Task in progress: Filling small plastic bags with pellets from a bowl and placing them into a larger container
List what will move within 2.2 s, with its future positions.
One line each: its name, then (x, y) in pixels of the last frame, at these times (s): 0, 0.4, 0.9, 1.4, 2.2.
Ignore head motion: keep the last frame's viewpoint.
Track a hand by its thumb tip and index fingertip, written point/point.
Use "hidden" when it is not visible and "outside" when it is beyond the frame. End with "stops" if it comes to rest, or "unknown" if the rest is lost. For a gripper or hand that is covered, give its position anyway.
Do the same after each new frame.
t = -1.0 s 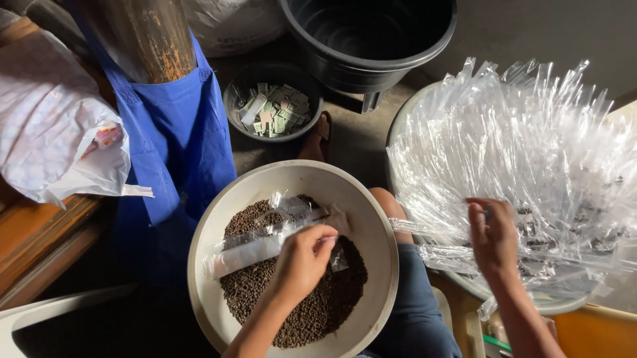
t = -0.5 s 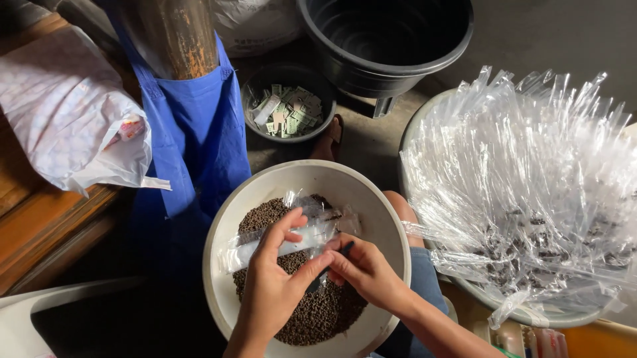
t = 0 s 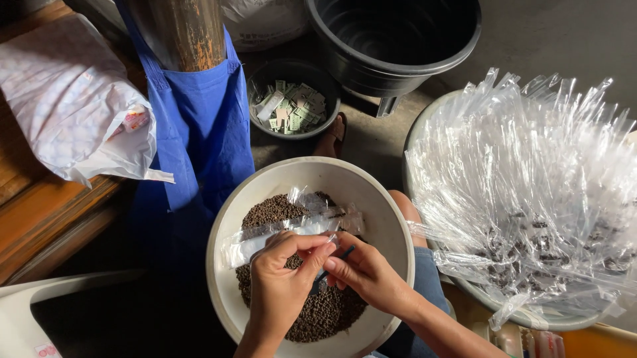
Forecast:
small clear plastic bag: (324, 255) (315, 256) (322, 260) (324, 257) (321, 293)
small dark blue scoop: (330, 268) (320, 267) (327, 265) (327, 269) (339, 251)
left hand: (330, 250)/(327, 244) (314, 248)/(316, 235) (323, 249)/(323, 240) (326, 250)/(321, 244) (331, 306)/(304, 303)
right hand: (328, 263)/(321, 253) (318, 264)/(317, 266) (322, 263)/(321, 264) (322, 265)/(315, 234) (339, 223)/(337, 247)

